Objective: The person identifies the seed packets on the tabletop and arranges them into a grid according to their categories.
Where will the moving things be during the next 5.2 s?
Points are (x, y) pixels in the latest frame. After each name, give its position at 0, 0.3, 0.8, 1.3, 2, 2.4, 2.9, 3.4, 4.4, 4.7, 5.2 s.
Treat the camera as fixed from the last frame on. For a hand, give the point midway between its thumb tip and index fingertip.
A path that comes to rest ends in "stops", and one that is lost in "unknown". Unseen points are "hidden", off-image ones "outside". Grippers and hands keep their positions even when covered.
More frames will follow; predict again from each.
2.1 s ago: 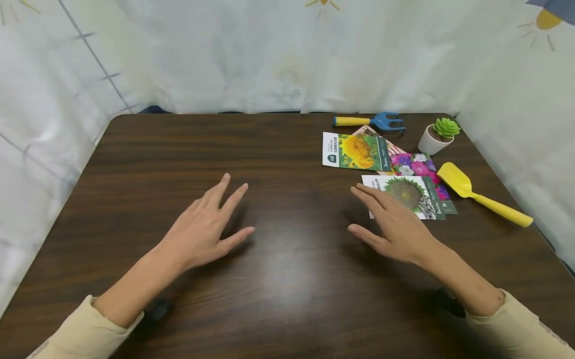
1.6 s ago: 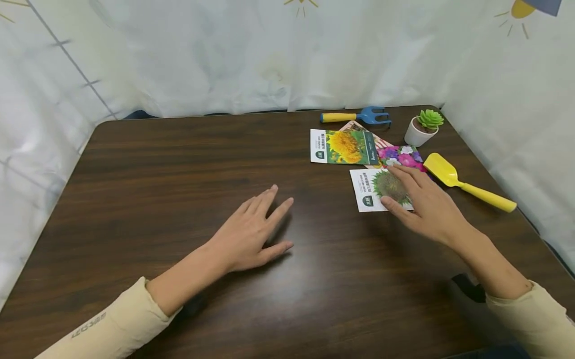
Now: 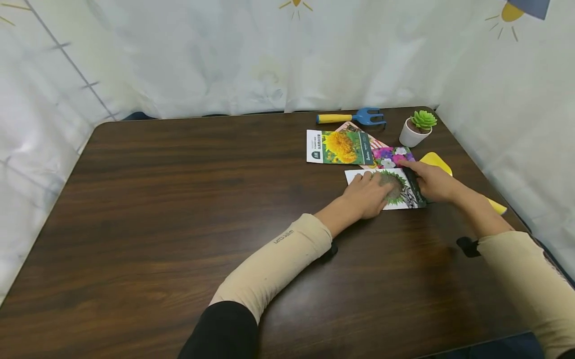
white seed packet with green sunflower head: (385, 188) (382, 190) (379, 191) (375, 195) (370, 197) (369, 196) (371, 201) (368, 202) (349, 208) (343, 211) (328, 216)
left hand: (385, 195) (383, 196) (379, 197) (372, 200) (377, 196) (372, 197) (369, 205) (366, 197) (344, 210) (335, 210) (322, 215)

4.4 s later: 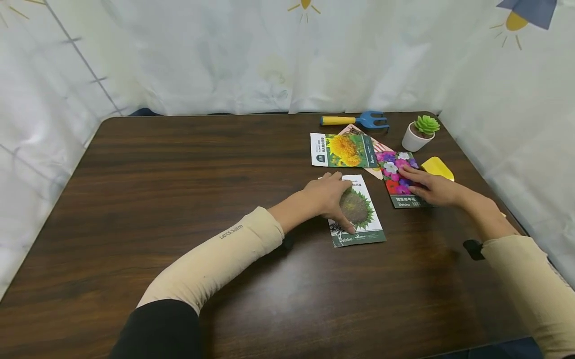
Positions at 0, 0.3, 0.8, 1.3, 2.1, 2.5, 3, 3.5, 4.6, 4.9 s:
white seed packet with green sunflower head: (352, 208) (346, 211) (332, 215) (311, 221) (260, 228) (237, 234) (225, 245) (220, 257) (223, 244) (223, 244)
left hand: (347, 210) (338, 210) (324, 215) (302, 220) (249, 230) (227, 235) (216, 247) (212, 257) (213, 246) unknown

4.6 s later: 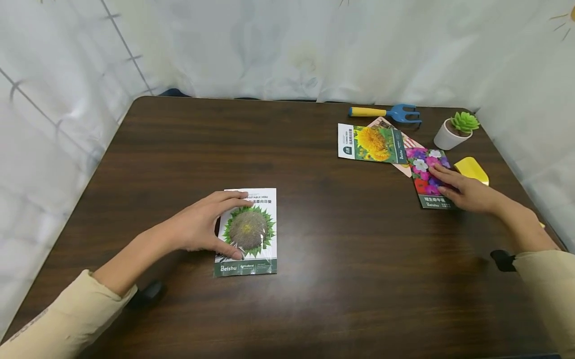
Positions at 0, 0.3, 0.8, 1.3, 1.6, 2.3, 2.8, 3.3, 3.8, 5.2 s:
pink and purple petunia seed packet: (433, 177) (433, 178) (429, 191) (421, 202) (416, 207) (401, 218) (383, 223) (365, 227) (355, 228) (347, 232)
right hand: (427, 180) (428, 181) (424, 197) (414, 208) (409, 214) (393, 225) (371, 229) (353, 232) (341, 232) (333, 237)

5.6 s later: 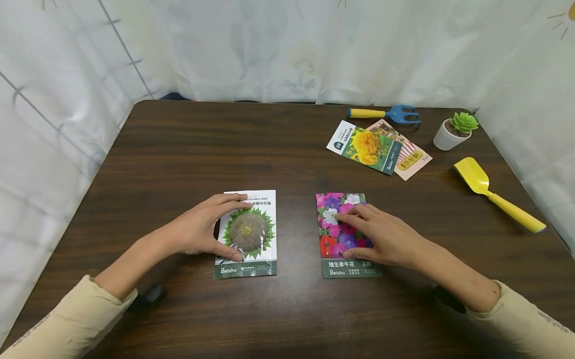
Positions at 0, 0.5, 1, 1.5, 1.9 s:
right hand: (332, 238) (346, 201) (358, 166) (363, 148) (360, 146)

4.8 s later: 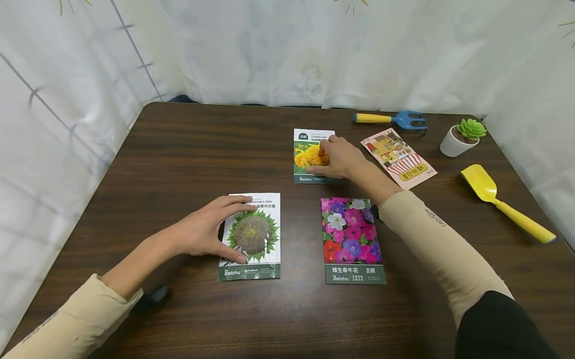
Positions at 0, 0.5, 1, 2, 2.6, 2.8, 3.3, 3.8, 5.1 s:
yellow flower seed packet: (316, 156) (293, 155) (274, 155) (257, 155) stops
right hand: (307, 161) (282, 159) (261, 157) (243, 156) (245, 156) (254, 151) (299, 147) (335, 146) (392, 159)

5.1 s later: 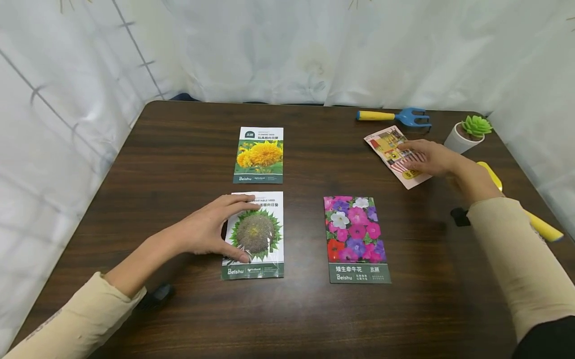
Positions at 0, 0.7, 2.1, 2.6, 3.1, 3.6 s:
peach seed packet with red stripes: (400, 156) (397, 153) (360, 153) (348, 153) (344, 153) (343, 155)
right hand: (396, 157) (391, 155) (350, 156) (339, 156) (335, 156) (335, 158)

